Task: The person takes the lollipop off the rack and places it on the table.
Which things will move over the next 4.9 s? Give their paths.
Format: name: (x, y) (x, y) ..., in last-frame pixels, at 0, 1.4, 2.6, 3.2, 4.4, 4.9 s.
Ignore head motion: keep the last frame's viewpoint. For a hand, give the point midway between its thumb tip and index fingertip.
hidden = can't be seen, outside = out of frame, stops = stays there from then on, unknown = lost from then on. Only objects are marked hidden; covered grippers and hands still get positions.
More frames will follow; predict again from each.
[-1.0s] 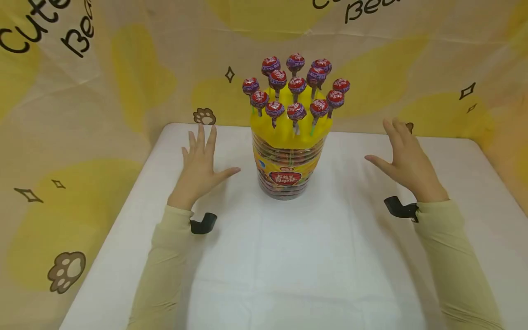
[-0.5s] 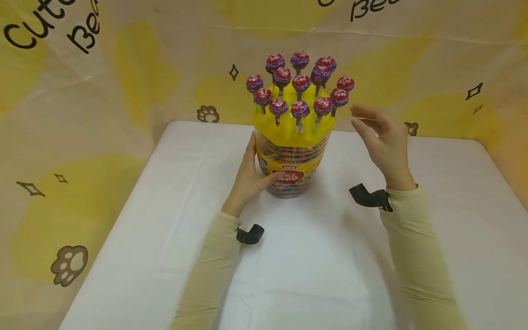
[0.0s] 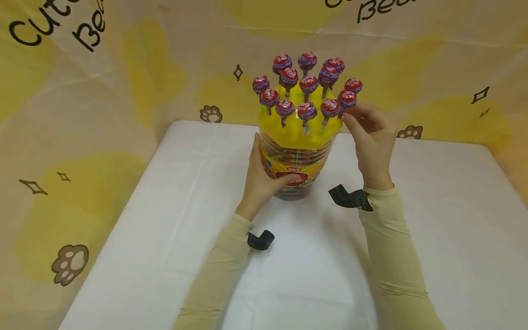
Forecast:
purple and red wrapped lollipop: (353, 86) (355, 80) (336, 156) (332, 163) (329, 164) (334, 164)
right hand: (343, 109) (337, 101) (332, 171) (330, 176) stops

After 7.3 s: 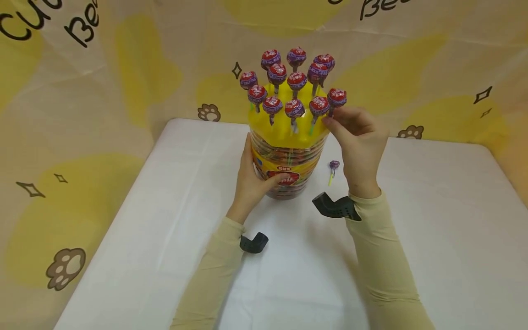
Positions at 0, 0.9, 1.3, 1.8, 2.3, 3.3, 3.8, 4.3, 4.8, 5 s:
purple and red wrapped lollipop: (336, 99) (338, 93) (347, 92) (349, 99) (355, 117) (352, 150) (346, 162) (344, 166) stops
right hand: (326, 113) (329, 107) (332, 107) (333, 114) (340, 130) (345, 161) (341, 173) stops

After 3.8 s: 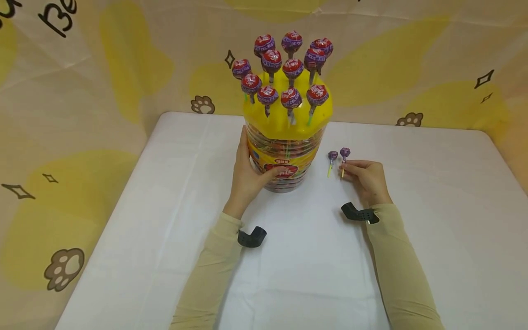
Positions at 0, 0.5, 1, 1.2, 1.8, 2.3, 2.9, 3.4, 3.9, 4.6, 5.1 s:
right hand: (340, 164) (339, 167) (337, 167) (338, 166) (339, 164) (342, 162) (340, 146) (337, 132) (328, 113) (317, 107) (309, 109)

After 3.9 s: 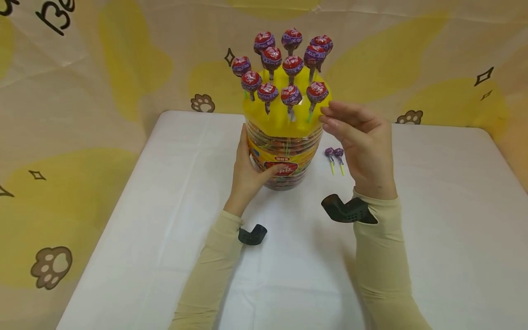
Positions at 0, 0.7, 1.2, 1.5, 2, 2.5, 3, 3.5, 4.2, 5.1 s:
wrapped lollipop with green stick: (317, 93) (317, 93) (316, 93) (316, 92) (324, 85) (346, 89) (363, 114) (366, 117) (363, 132) (355, 150)
right hand: (328, 111) (317, 105) (309, 107) (308, 105) (313, 98) (334, 101) (353, 126) (358, 129) (358, 142) (352, 157)

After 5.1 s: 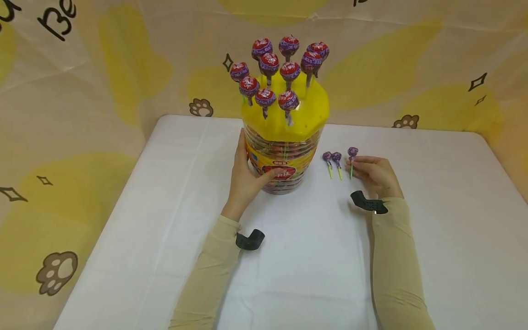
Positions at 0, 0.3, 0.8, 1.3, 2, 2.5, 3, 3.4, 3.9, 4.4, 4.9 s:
right hand: (350, 160) (348, 162) (346, 163) (345, 164) (348, 166) (350, 166) (349, 158) (352, 148) (351, 124) (340, 100) (331, 85)

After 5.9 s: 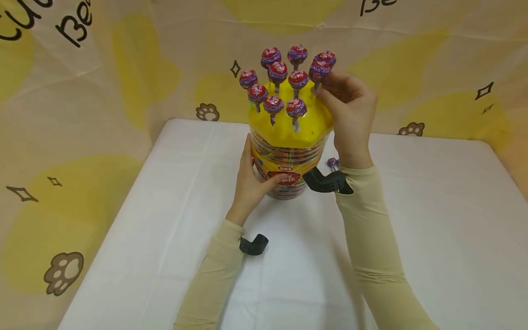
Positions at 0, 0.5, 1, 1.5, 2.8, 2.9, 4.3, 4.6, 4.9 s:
purple and red wrapped lollipop: (327, 60) (329, 57) (341, 52) (362, 63) (373, 118) (371, 123) (365, 163) stops
right hand: (317, 78) (319, 71) (328, 64) (341, 73) (356, 128) (357, 133) (358, 171) stops

